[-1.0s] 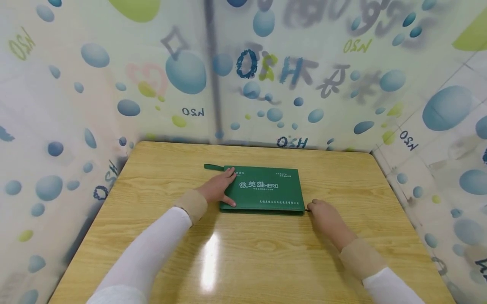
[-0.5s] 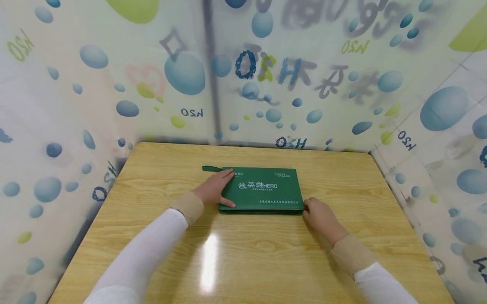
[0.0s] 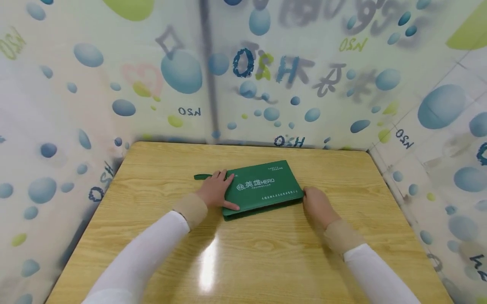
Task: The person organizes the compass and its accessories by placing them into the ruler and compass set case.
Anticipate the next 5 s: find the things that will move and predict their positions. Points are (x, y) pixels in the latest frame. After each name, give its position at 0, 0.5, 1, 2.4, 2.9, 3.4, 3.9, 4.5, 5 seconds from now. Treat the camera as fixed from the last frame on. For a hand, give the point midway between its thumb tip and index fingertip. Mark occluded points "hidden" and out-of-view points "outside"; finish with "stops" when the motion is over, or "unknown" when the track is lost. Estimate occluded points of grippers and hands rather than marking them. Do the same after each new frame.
green zippered compass set case: (260, 187) (260, 194) (261, 191) (259, 185) (259, 186) (259, 185) (243, 189) (242, 193) (240, 192)
left hand: (233, 191) (239, 202) (242, 204) unknown
right hand: (301, 197) (295, 174) (290, 173) (281, 187) (285, 207) (285, 218) (283, 194) (277, 182) (279, 182)

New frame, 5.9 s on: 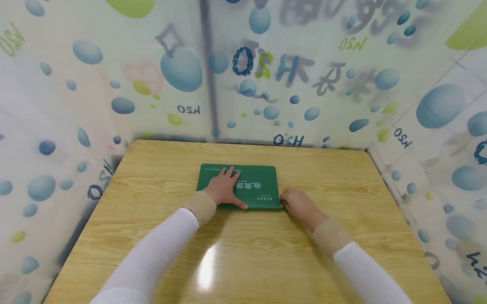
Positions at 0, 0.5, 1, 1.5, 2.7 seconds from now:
green zippered compass set case: (238, 187) (239, 186) (238, 186) (242, 194) (256, 193)
left hand: (239, 189) (239, 189) (221, 173) (210, 188) (231, 195)

